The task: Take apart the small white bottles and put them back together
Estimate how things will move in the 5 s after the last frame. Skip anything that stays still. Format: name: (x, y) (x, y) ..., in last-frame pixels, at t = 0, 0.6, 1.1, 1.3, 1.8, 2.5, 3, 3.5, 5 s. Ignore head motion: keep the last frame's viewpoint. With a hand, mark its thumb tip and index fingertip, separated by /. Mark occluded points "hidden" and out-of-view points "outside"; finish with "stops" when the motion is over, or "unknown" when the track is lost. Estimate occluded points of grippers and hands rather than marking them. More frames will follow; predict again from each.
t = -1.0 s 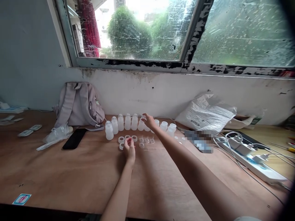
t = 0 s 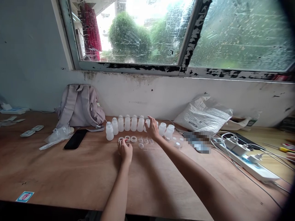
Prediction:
white screw collar ring: (128, 147) (135, 148) (146, 147) (148, 148) (150, 150) (153, 149) (152, 152) (152, 152) (147, 149)
clear silicone nipple: (141, 145) (147, 147) (153, 148) (152, 148) (152, 149) (154, 149) (154, 151) (154, 151) (148, 148)
left hand: (128, 144)/(129, 140) (139, 147)/(137, 142) (145, 143)/(145, 142) (147, 144)/(148, 143) (148, 145)/(150, 145) (156, 150)/(156, 147) (154, 150)/(156, 148) (153, 150)/(157, 150) (147, 145)/(147, 146)
right hand: (146, 123)/(147, 118) (151, 149)/(149, 146) (154, 151)/(152, 145) (153, 151)/(151, 146) (155, 150)/(153, 146) (154, 151)/(154, 146) (154, 151)/(155, 152) (154, 151)/(157, 153) (153, 149)/(152, 150)

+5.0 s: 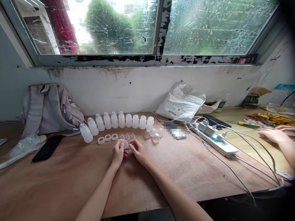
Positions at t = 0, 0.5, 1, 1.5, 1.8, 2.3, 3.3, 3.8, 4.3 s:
small white bottle body: (129, 120) (128, 121) (128, 124) (138, 146) (129, 145) (133, 144) stops
white screw collar ring: (125, 145) (119, 143) (118, 142) (124, 141) (123, 140) (124, 141) stops
clear silicone nipple: (125, 144) (120, 143) (118, 142) (124, 141) hidden hidden hidden hidden hidden
left hand: (124, 141)/(126, 142) (119, 140)/(121, 140) (118, 139)/(120, 139) (121, 139)/(123, 136) (122, 140)/(122, 137) (124, 140)/(122, 137) (124, 143)/(122, 136) (121, 140)/(120, 139) (120, 140)/(119, 139)
right hand: (130, 145)/(130, 146) (131, 123)/(129, 117) (131, 124)/(130, 123) (139, 142)/(142, 136) (128, 152)/(131, 141) (131, 147)/(132, 139) (133, 145)/(133, 143) stops

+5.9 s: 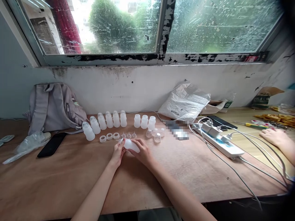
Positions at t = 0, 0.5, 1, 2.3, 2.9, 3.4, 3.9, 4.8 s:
small white bottle body: (132, 146) (130, 147) (127, 151) (129, 147) (132, 151) (132, 150) (132, 154) (126, 154)
white screw collar ring: (124, 142) (122, 143) (120, 145) (126, 137) (139, 144) (140, 143) (141, 151) (136, 154)
clear silicone nipple: hidden (118, 141) (115, 142) (125, 132) (142, 141) (143, 140) (146, 149) (141, 155)
clear dome bottle cap: (157, 138) (157, 138) (157, 138) (157, 136) (149, 135) (143, 140) (145, 149) (140, 155)
left hand: (124, 139)/(128, 139) (122, 138)/(129, 138) (123, 141)/(125, 142) (133, 146)/(128, 139) (137, 153)/(135, 144) (137, 151)/(135, 144) (136, 154)/(137, 148) (122, 141)/(125, 142)
right hand: (130, 149)/(131, 141) (128, 152)/(129, 140) (125, 155)/(126, 147) (155, 133)/(161, 129) (154, 133)/(154, 132) (147, 135)/(145, 135) (142, 142)/(142, 144) (137, 146)/(137, 151)

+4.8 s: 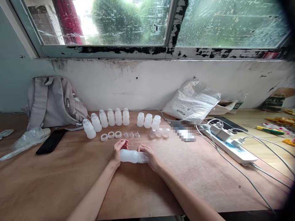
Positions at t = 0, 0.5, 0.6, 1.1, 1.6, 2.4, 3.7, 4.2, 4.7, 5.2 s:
small white bottle body: (130, 157) (130, 156) (130, 156) (130, 146) (130, 132) (132, 119) stops
white screw collar ring: (140, 157) (141, 156) (141, 155) (138, 144) (138, 131) (132, 113) stops
clear dome bottle cap: (145, 158) (145, 157) (145, 156) (142, 144) (141, 131) (132, 110) stops
white screw collar ring: (118, 134) (118, 134) (118, 134) (118, 134) (118, 134) (118, 134) (125, 139) (129, 142) (130, 143) (130, 145)
clear silicone nipple: (137, 135) (137, 135) (137, 135) (137, 135) (137, 135) (137, 135) (137, 143) (131, 142) (130, 143) (130, 145)
left hand: (125, 141)/(128, 142) (126, 141)/(129, 143) (126, 141)/(129, 143) (123, 140)/(126, 139) (117, 138)/(119, 137) (117, 140)/(118, 135) (123, 137)/(124, 139) (128, 140)/(129, 138) (128, 140)/(131, 139) (131, 142)/(131, 142)
right hand: (140, 148)/(140, 152) (141, 147)/(140, 152) (142, 145)/(141, 151) (142, 141)/(143, 139) (140, 134)/(141, 127) (132, 113)/(131, 109) (137, 142)/(137, 139) (131, 146)/(130, 140) (134, 141)/(132, 139) (132, 143)/(132, 144)

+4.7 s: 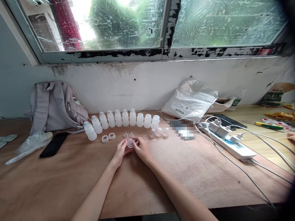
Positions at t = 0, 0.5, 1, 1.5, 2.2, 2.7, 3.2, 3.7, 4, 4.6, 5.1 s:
left hand: (128, 140)/(131, 139) (131, 143)/(132, 143) (131, 144)/(131, 141) (131, 143)/(132, 139) (129, 143)/(130, 139) (129, 142)/(130, 141) (131, 144)/(133, 142) (131, 147)/(134, 142) (130, 147)/(133, 143) (129, 144)/(130, 143) (130, 142)/(128, 141)
right hand: (134, 142)/(132, 139) (132, 143)/(132, 144) (132, 141)/(132, 143) (132, 141)/(131, 141) (131, 141)/(130, 140) (130, 143)/(131, 142) (133, 143)/(135, 144) (134, 144)/(136, 144) (134, 144)/(136, 145) (132, 143)/(132, 144) (134, 140)/(131, 143)

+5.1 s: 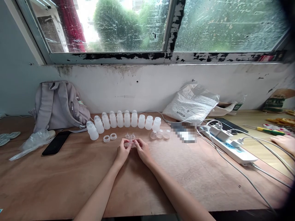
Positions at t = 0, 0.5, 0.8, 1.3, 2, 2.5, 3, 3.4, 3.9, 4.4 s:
small white bottle body: (142, 122) (142, 122) (140, 121) (144, 132) (137, 145) (139, 146) (138, 145) (139, 146) (141, 145) (139, 148)
clear silicone nipple: (131, 144) (128, 145) (127, 144) (126, 142) hidden hidden hidden hidden (127, 139) (127, 139)
left hand: (132, 143)/(130, 141) (130, 146)/(129, 142) (129, 144)/(128, 140) (128, 141)/(128, 140) (124, 138)/(125, 143) (125, 141)/(126, 140) (123, 140)/(122, 135) (123, 139)/(122, 137) (128, 142)/(125, 136) (129, 142)/(126, 134)
right hand: (136, 141)/(133, 143) (139, 137)/(139, 132) (141, 123)/(141, 118) (145, 129)/(146, 128) (137, 148)/(136, 139) (137, 147)/(141, 139) (136, 148)/(140, 140) (137, 147)/(141, 140) (138, 146)/(141, 141) (140, 145)/(137, 148)

